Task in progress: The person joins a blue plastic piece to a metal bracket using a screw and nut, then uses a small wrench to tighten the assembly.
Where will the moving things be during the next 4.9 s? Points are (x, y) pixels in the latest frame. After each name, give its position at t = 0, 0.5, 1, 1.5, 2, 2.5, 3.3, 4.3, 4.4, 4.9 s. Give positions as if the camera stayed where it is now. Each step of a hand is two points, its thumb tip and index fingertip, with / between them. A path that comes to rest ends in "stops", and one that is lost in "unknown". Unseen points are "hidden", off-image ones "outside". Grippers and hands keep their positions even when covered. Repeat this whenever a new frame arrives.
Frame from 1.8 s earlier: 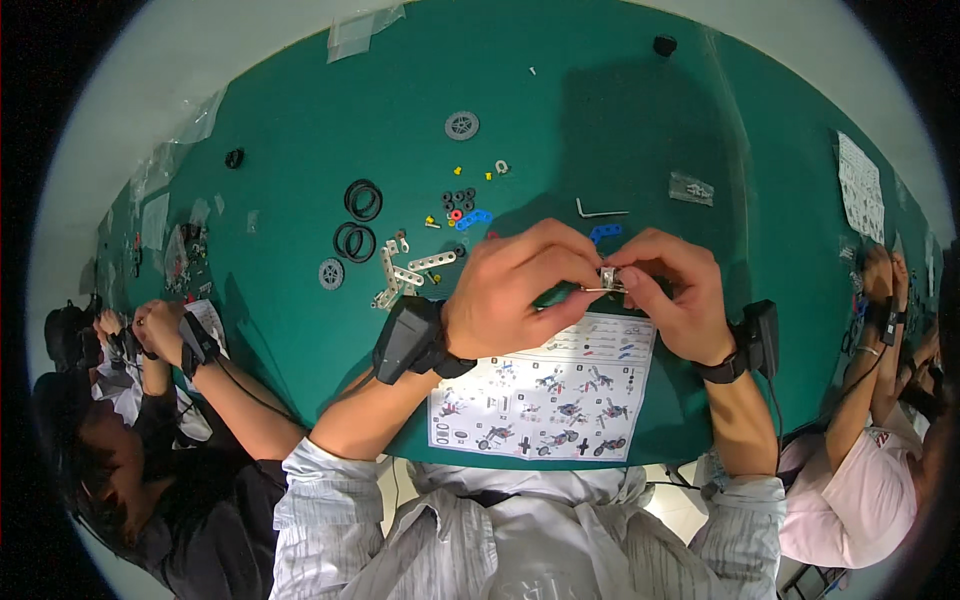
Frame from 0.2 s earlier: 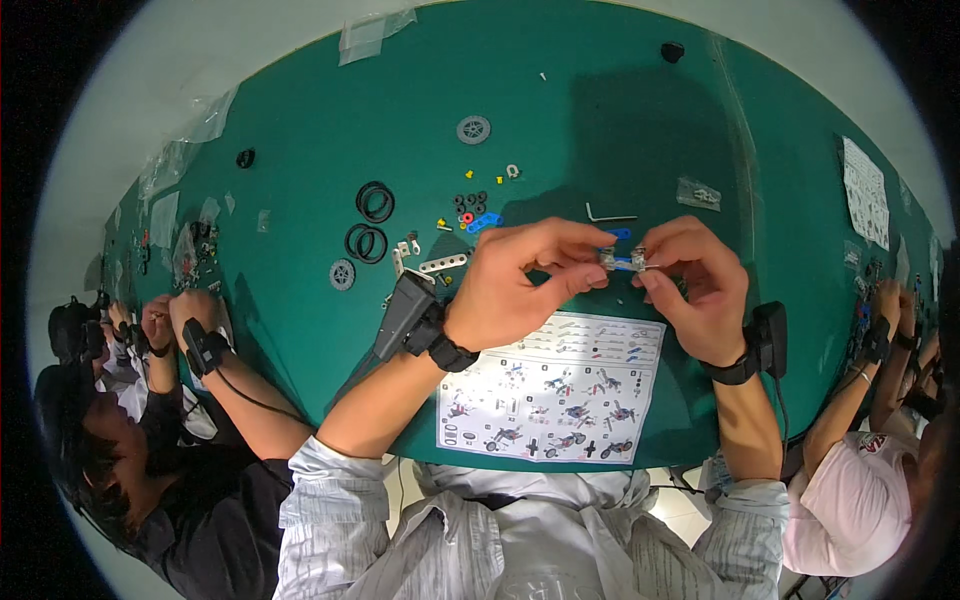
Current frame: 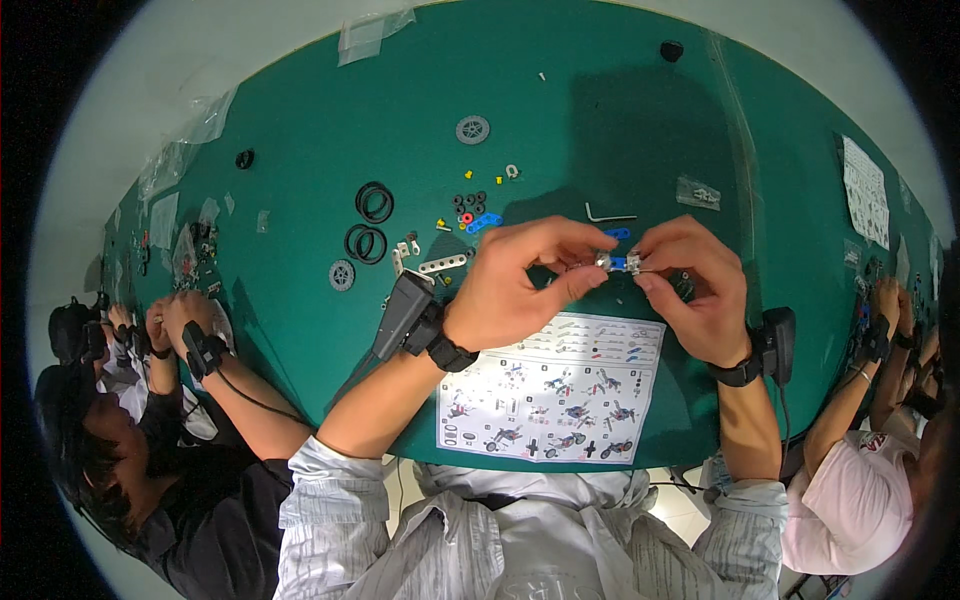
metal bracket assembly with blue plastic piece: (618, 262) (614, 272) (614, 283) (617, 277) (614, 278) (622, 280) (625, 272) (622, 276) (622, 276) (613, 279)
left hand: (590, 276)/(602, 245) (596, 291)/(607, 258) (602, 303)/(605, 270) (603, 300)/(613, 272) (598, 297)/(600, 270) (598, 305)/(602, 276) (606, 297)/(609, 268) (593, 295)/(608, 269) (595, 294)/(609, 269) (588, 295)/(600, 268)
right hand: (643, 279)/(646, 267) (638, 290)/(643, 279) (633, 302)/(640, 292) (640, 294)/(645, 282) (638, 290)/(644, 275) (642, 292)/(647, 278) (641, 283)/(653, 272) (639, 289)/(648, 275) (640, 288)/(649, 275) (632, 292)/(640, 277)

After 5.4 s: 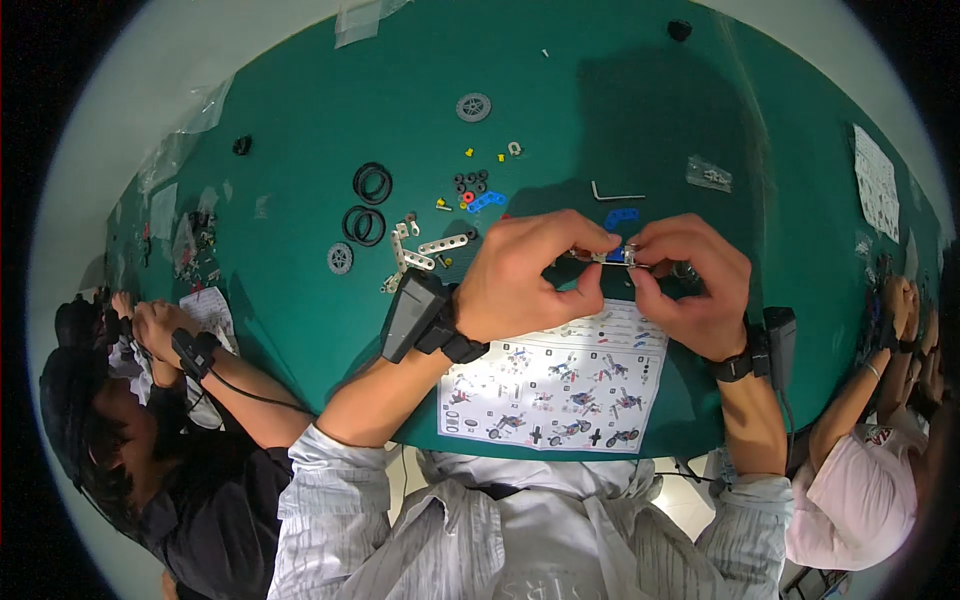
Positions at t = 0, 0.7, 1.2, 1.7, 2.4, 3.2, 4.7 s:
left hand: (595, 270)/(607, 244) (596, 262)/(607, 233) (607, 265)/(616, 232) (612, 272)/(613, 233) (610, 262)/(604, 219) (608, 263)/(606, 229) (606, 261)/(600, 226)
right hand: (636, 270)/(644, 254) (640, 260)/(652, 246) (645, 260)/(658, 245) (638, 265)/(646, 252) (641, 262)/(648, 252) (639, 262)/(644, 250) (648, 260)/(656, 237)

